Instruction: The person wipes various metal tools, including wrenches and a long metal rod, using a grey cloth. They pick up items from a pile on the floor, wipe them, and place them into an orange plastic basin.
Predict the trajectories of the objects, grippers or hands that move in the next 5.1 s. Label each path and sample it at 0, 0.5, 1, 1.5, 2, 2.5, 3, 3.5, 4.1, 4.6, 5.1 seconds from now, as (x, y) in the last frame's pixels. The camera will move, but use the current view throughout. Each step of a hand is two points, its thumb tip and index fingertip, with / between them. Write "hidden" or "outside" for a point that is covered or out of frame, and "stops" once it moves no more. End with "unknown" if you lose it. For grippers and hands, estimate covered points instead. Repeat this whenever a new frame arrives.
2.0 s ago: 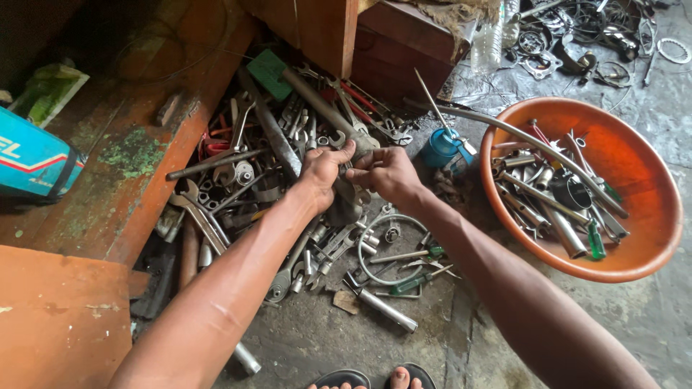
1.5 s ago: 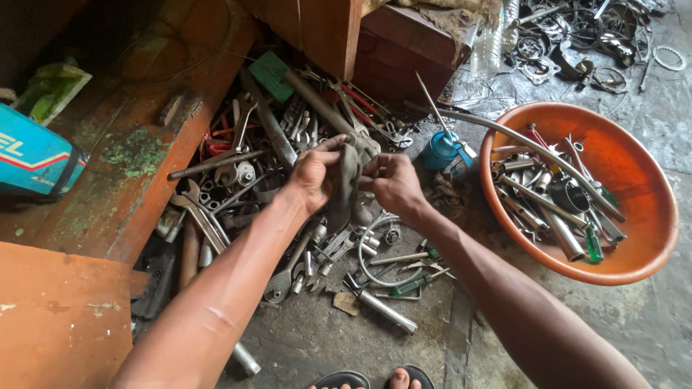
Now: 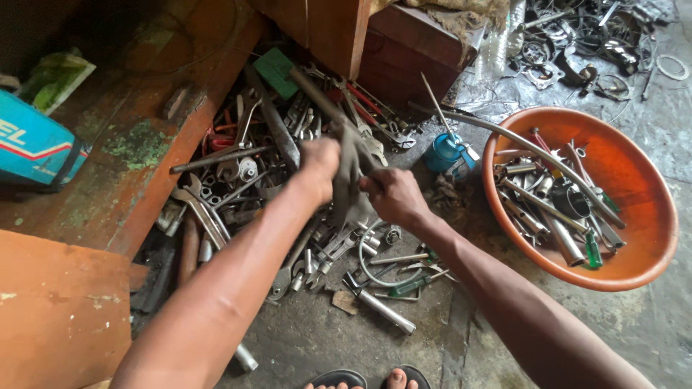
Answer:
grey cloth: (348, 178) (349, 184) (364, 219) (369, 198) (367, 217) (375, 226) (374, 209) (379, 207) (363, 185) (374, 200) (366, 198)
small steel wrench: hidden hidden hidden hidden (346, 180) (361, 172) (343, 156) (333, 156) (343, 154) (341, 156) (340, 161)
left hand: (341, 147)/(348, 145) (356, 150)/(363, 149) (364, 171)/(372, 165) (363, 182)/(367, 168) (354, 195)/(364, 178) (363, 161)/(367, 171) (333, 140)/(337, 145) (326, 146)/(329, 146) (335, 145)/(333, 150) (326, 142)/(327, 146) (330, 148)/(329, 157)
right hand: (365, 180)/(368, 186) (365, 168)/(366, 181) (374, 179)/(362, 179) (376, 165)/(366, 177) (361, 187)/(362, 177) (361, 178)/(366, 180) (361, 176)/(361, 159) (364, 185)/(363, 171) (367, 174)/(362, 156) (374, 178)/(379, 170) (372, 174)/(370, 166)

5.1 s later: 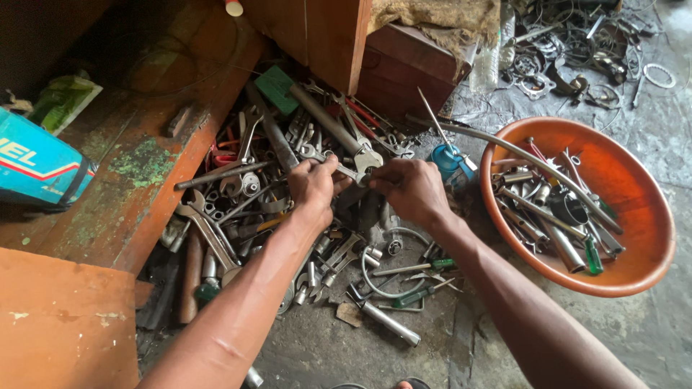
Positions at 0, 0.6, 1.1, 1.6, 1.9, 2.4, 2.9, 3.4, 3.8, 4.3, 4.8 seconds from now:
grey cloth: (370, 205) (388, 183) (383, 191) (393, 199) (399, 184) (385, 229) (400, 240) (402, 266) (390, 228) (350, 204) (325, 167)
small steel wrench: (343, 170) (354, 178) (364, 186) (357, 188) (352, 189) (379, 198) (384, 212) (507, 183) hidden hidden hidden
left hand: (333, 157)/(332, 166) (363, 214)/(372, 200) (356, 190)/(355, 204) (355, 207)/(357, 208) (345, 192)/(345, 197) (372, 210)/(380, 208) (366, 207)/(373, 213) (502, 122)/(494, 162) (383, 193)/(372, 198) (352, 166)/(355, 176) (294, 138)/(314, 144)
right hand: (375, 182)/(373, 174) (400, 128)/(393, 124) (389, 177)/(377, 172) (396, 167)/(391, 173) (427, 144)/(421, 140) (397, 179)/(397, 175) (396, 203)/(391, 204) (373, 217)/(370, 209) (386, 191)/(389, 193) (394, 167)/(391, 178) (388, 161)/(390, 154)

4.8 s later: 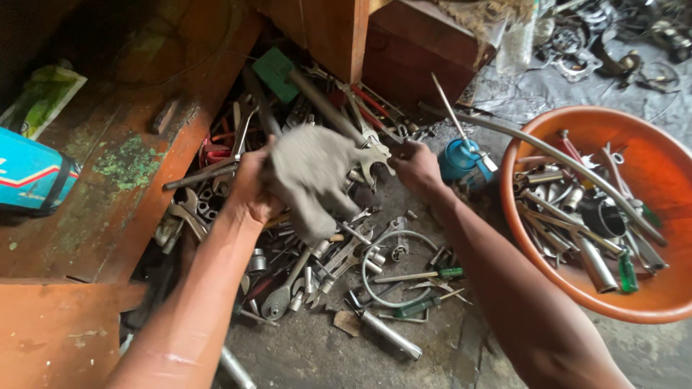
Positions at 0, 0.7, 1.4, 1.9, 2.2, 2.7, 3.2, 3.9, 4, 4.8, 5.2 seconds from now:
grey cloth: (314, 173) (293, 155) (301, 163) (360, 166) (339, 163) (310, 159) (291, 173) (316, 157) (311, 156) (286, 162) (362, 202)
large double open-ended wrench: (356, 110) (362, 112) (391, 146) (350, 129) (336, 174) (332, 215) (350, 188) (342, 208) (334, 208) (369, 149) (359, 130)
left hand: (279, 141)/(300, 149) (263, 143)/(290, 165) (287, 130)/(314, 151) (357, 179)/(361, 173) (326, 165)/(334, 165) (294, 155)/(303, 152) (280, 153)/(305, 167) (319, 169)/(305, 154) (314, 162)/(301, 154) (273, 141)/(307, 158) (341, 196)/(349, 192)
right hand: (390, 161)/(393, 152) (373, 145)/(374, 138) (404, 180)/(407, 178) (387, 190)/(373, 185) (362, 205)/(356, 202) (371, 235)/(371, 233) (383, 215)/(383, 216) (363, 226)/(359, 218) (355, 227)/(352, 223) (394, 191)/(391, 192) (379, 183)/(387, 188)

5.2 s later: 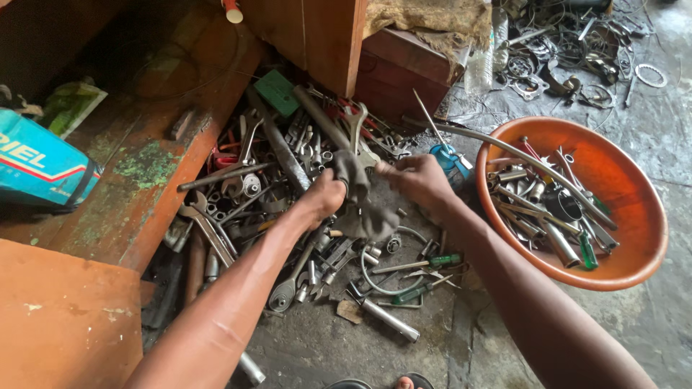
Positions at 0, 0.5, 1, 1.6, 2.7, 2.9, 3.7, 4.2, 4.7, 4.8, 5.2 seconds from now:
grey cloth: (362, 197) (358, 193) (352, 185) (337, 178) (290, 157) (301, 162) (311, 180) (351, 181) (332, 172) (329, 173) (330, 180)
large double open-ended wrench: (356, 135) (391, 155) (390, 156) (382, 160) (541, 204) stops
thin small steel wrench: hidden hidden hidden hidden hidden hidden (392, 220) (365, 174) (357, 184) (355, 180) (357, 166)
left hand: (343, 192)/(349, 189) (354, 180)/(359, 187) (356, 181)/(365, 180) (333, 181)/(336, 176) (270, 117)/(299, 121) (276, 126)/(299, 130) (313, 158)/(323, 165) (353, 168)/(359, 174) (327, 165)/(337, 172) (324, 164)/(335, 171) (325, 153)/(335, 164)
right hand: (379, 173)/(386, 179) (399, 142)/(391, 153) (410, 145)/(399, 148) (404, 152)/(391, 154) (385, 202)/(372, 200) (380, 216)/(373, 213) (396, 208)/(390, 207) (363, 173)/(361, 176) (352, 188)/(351, 194) (355, 188)/(353, 194) (369, 180)/(367, 188)

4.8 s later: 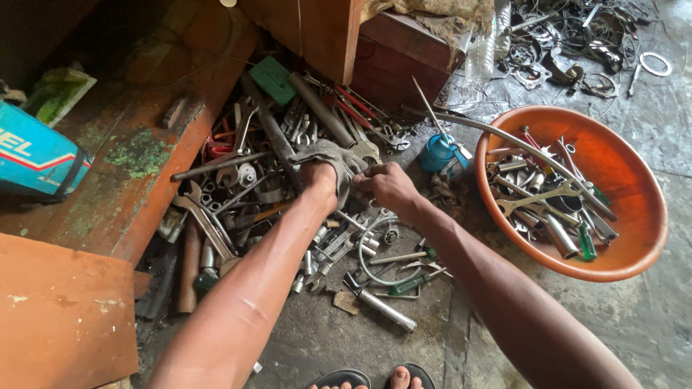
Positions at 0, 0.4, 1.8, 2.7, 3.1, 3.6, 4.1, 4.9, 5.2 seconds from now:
grey cloth: (330, 164) (331, 171) (358, 190) (352, 177) (353, 169) (345, 187) (342, 182) (322, 150) (298, 156)
thin small steel wrench: (356, 171) (358, 157) (389, 137) (369, 161) (389, 150) (396, 155) (360, 184) hidden hidden
left hand: (325, 155)/(336, 162) (326, 143)/(337, 154) (361, 172)/(363, 183) (353, 160)/(351, 158) (354, 160)/(353, 162) (347, 171)/(354, 171) (330, 170)/(337, 172) (306, 128)/(319, 137) (297, 139)/(304, 147)
right hand: (356, 179)/(354, 186) (370, 171)/(368, 179) (400, 140)/(396, 150) (378, 144)/(379, 146) (401, 130)/(400, 130) (414, 139)/(411, 142) (363, 183)/(362, 191) (425, 197)/(421, 191) (403, 194)/(392, 189)

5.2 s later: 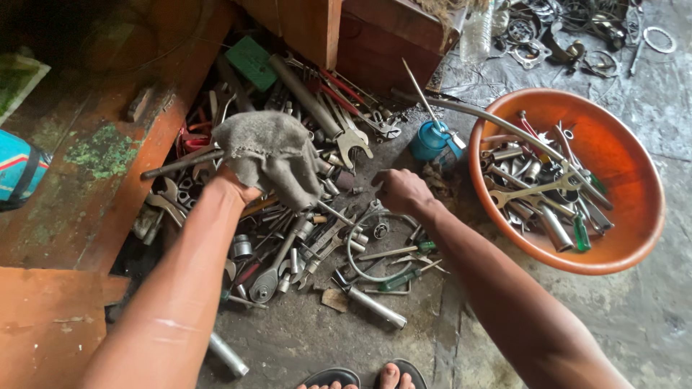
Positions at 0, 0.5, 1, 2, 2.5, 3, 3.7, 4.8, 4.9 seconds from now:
grey cloth: (270, 153) (265, 157) (264, 165) (297, 162) (345, 158) (295, 151) (279, 158) (336, 182) (336, 183)
long steel open-ended wrench: (325, 249) (325, 249) (325, 249) (383, 180) (352, 158) (335, 186) (321, 174) (339, 114) (337, 113)
left hand: (269, 135)/(277, 144) (248, 130)/(263, 130) (251, 136)/(267, 137) (306, 133)/(316, 145) (335, 140)/(345, 148) (286, 118)/(300, 143) (275, 148)/(270, 139) (338, 156)/(344, 169) (331, 160)/(346, 171)
right hand: (384, 190)/(373, 185) (359, 196)/(353, 188) (361, 219)/(353, 217) (410, 148)/(402, 152) (355, 168)/(354, 167) (339, 198)/(346, 210) (357, 199)/(362, 198) (356, 167)/(358, 165) (354, 175)/(343, 183)

